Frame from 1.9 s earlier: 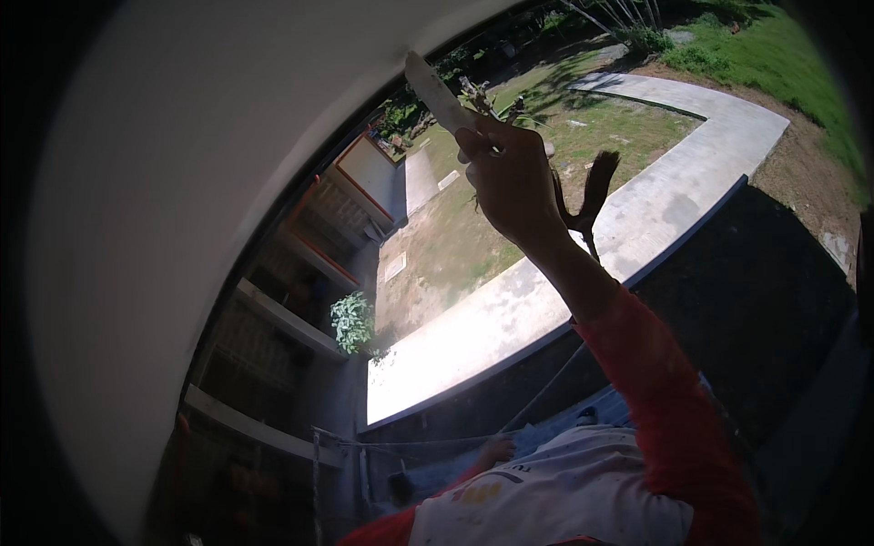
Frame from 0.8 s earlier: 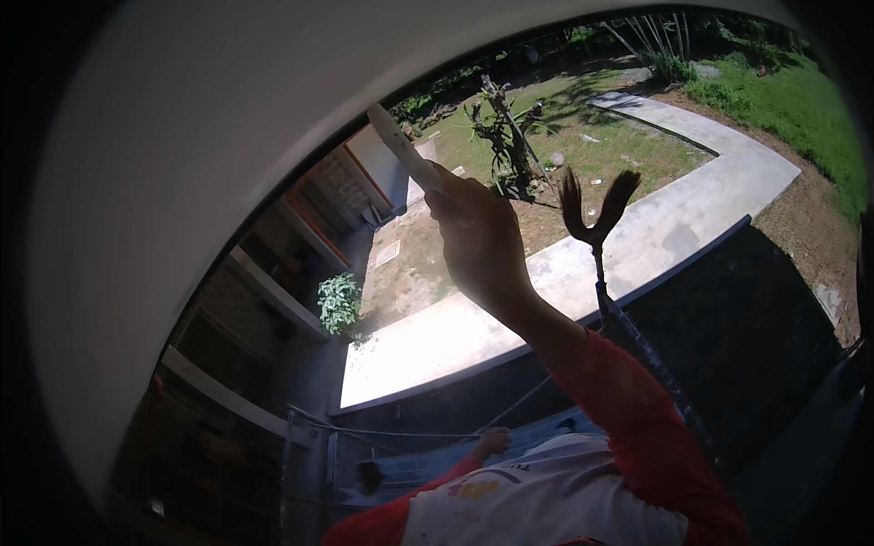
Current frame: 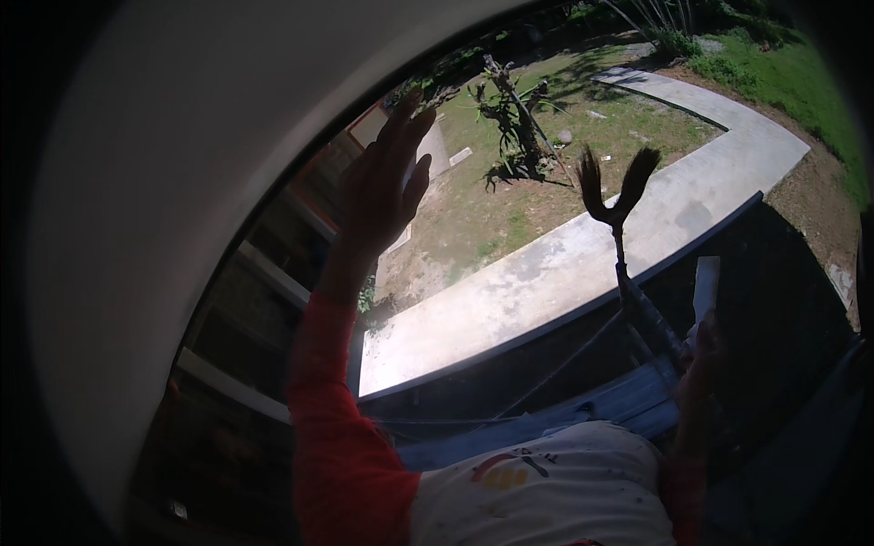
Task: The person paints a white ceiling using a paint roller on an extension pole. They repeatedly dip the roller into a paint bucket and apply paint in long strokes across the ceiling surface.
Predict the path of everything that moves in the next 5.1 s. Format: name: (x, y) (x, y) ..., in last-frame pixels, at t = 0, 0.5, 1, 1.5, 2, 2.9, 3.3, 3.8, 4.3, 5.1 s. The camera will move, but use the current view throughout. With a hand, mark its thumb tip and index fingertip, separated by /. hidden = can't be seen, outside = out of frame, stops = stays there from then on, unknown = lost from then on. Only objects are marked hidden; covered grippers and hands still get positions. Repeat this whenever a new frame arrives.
white paintbrush: (705, 300) (712, 315) (707, 323) (706, 332) (711, 340) outside outside outside (475, 493) outside
left hand: (420, 165)/(424, 118) (403, 131)/(408, 82) (476, 87)/(498, 33) (502, 81)/(529, 26) (393, 168)/(382, 127) (675, 399)/(683, 399) (712, 424)/(717, 412) (708, 406)/(712, 397) (708, 420)/(711, 411) (744, 408)/(745, 399)
right hand: (701, 326)/(702, 318) (709, 338)/(709, 333) (704, 344)/(705, 340) (701, 353)/(702, 347) (705, 363)/(706, 359) outside outside outside (441, 490)/(440, 489) outside

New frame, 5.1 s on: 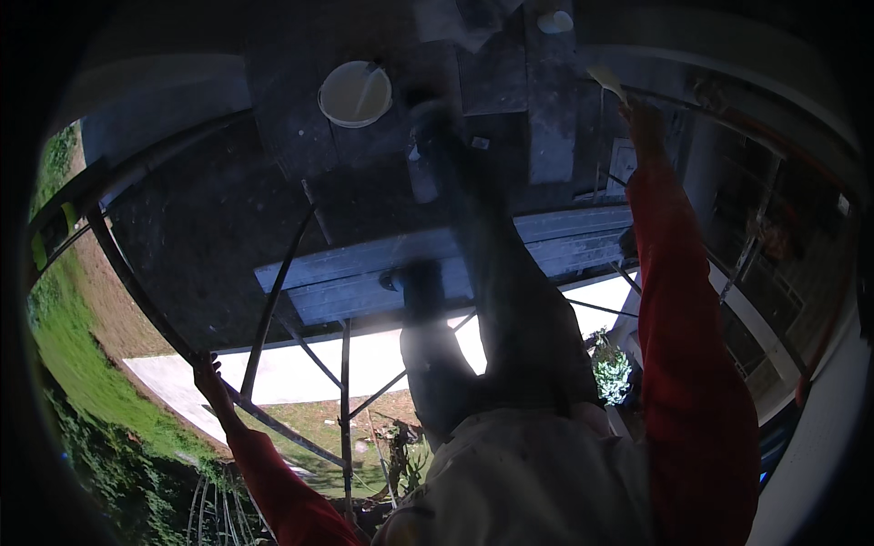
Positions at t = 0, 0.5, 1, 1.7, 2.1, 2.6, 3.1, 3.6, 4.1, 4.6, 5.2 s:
white paintbrush: (610, 83) (566, 23) (550, 27) stops
left hand: (204, 353)/(205, 349) (176, 368)/(179, 370) (160, 393)/(162, 397) (187, 340)/(188, 334) (193, 324)/(193, 313) (195, 333)/(196, 330) (206, 311)/(206, 316) (192, 312)/(194, 310) stops
right hand: (613, 102)/(619, 100) (586, 45)/(594, 43) (552, 65)/(561, 64) (524, 204)/(533, 205) (534, 219)/(538, 221) (531, 211)/(532, 202) (534, 184)/(543, 164) (134, 251)/(122, 245) (146, 267)/(130, 257) (130, 288)/(107, 251) (145, 276)/(127, 275)

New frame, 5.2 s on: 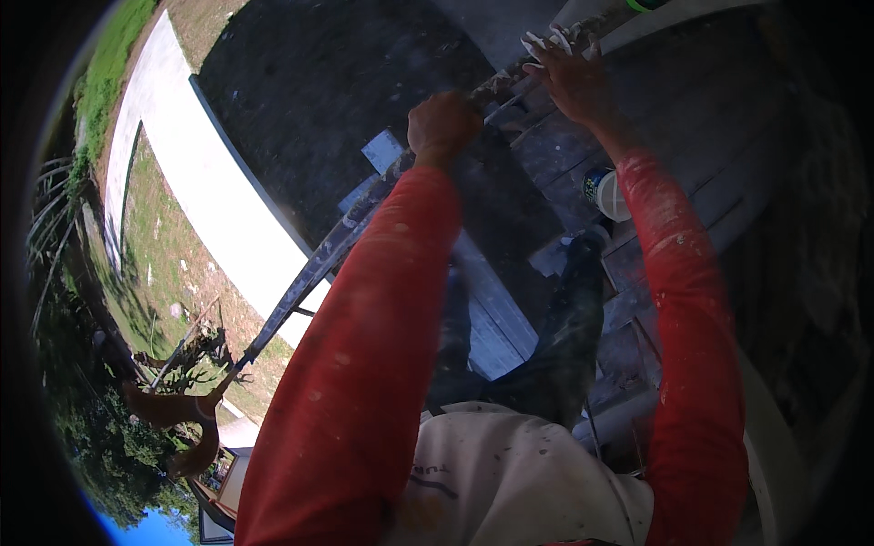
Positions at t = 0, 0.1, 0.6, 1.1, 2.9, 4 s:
left hand: (479, 107)/(464, 111) (479, 107)/(465, 109) (478, 109)/(465, 110) (473, 110)/(459, 113) (363, 220)/(360, 214) (365, 215)/(360, 210)
right hand: (538, 58)/(535, 30) (577, 46)/(581, 21) (554, 81)/(562, 45) (560, 81)/(533, 47) (509, 61)/(537, 57) (455, 96)/(471, 70)

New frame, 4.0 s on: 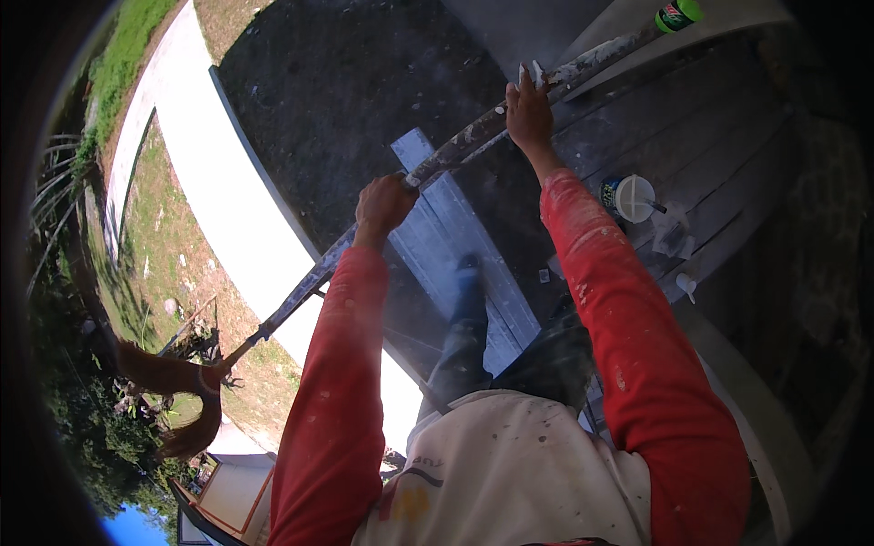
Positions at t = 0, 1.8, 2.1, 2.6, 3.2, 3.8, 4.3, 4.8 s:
right hand: (508, 85)/(522, 66) (542, 164)/(526, 123) (531, 123)/(514, 77) (534, 153)/(519, 111) (539, 166)/(526, 167) (499, 114)/(501, 102) (556, 111)/(549, 74) (527, 132)/(515, 98)

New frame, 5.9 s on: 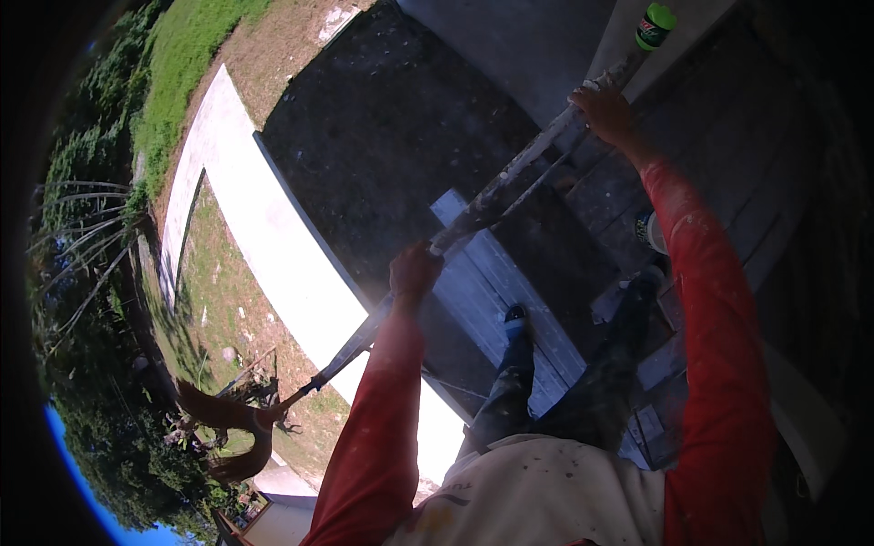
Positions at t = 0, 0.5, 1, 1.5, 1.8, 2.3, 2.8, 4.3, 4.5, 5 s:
left hand: (438, 257)/(429, 247) (436, 252)/(430, 242) (434, 254)/(424, 248) (434, 249)/(424, 244) (433, 256)/(424, 251) (433, 248)/(419, 245) (427, 259)/(403, 232) (534, 263)/(539, 239) (507, 252)/(512, 220) (507, 320)/(535, 301)
right hand: (594, 106)/(577, 92) (548, 156)/(532, 134) (577, 129)/(570, 99) (585, 90)/(592, 75) (533, 116)/(553, 119) (699, 239)/(655, 198) (659, 392)/(667, 389) (688, 341)/(660, 296) (690, 341)/(686, 326) (607, 435)/(611, 434)

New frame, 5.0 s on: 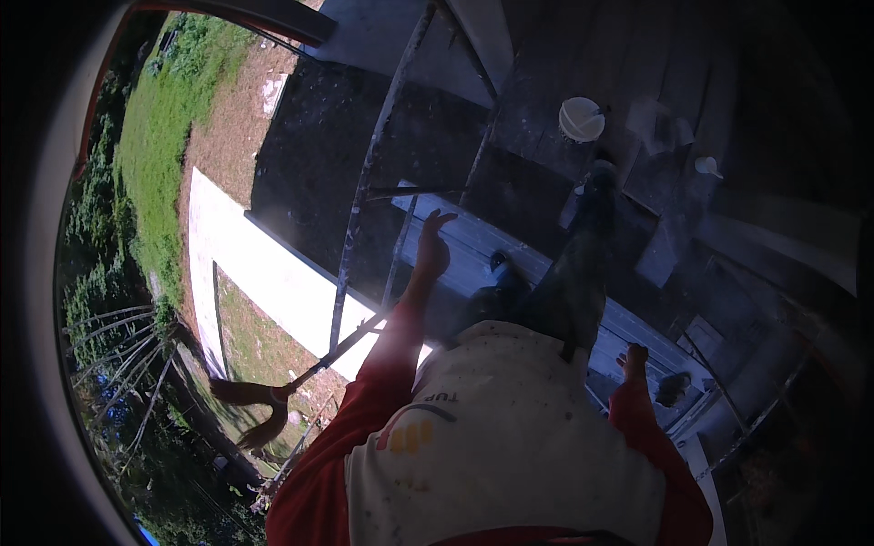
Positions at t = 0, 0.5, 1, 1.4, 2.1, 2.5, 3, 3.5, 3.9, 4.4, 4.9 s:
left hand: (434, 243)/(448, 218) (350, 190)/(345, 188) (344, 215)/(337, 218) (327, 237)/(324, 234) (334, 231)/(328, 228) (330, 228)/(326, 225) (322, 234)/(322, 233) (438, 170)/(434, 167) (571, 154)/(574, 141) (406, 198)/(405, 192) (329, 246)/(318, 249)
right hand: (629, 342)/(636, 341) (655, 219)/(660, 218) (602, 114)/(605, 108) (604, 123)/(604, 118) (606, 116)/(609, 115) (597, 117)/(599, 116) (595, 115)/(598, 115) (600, 117)/(603, 118) (601, 116)/(605, 116) (598, 114)/(599, 114) (592, 115)/(596, 116)

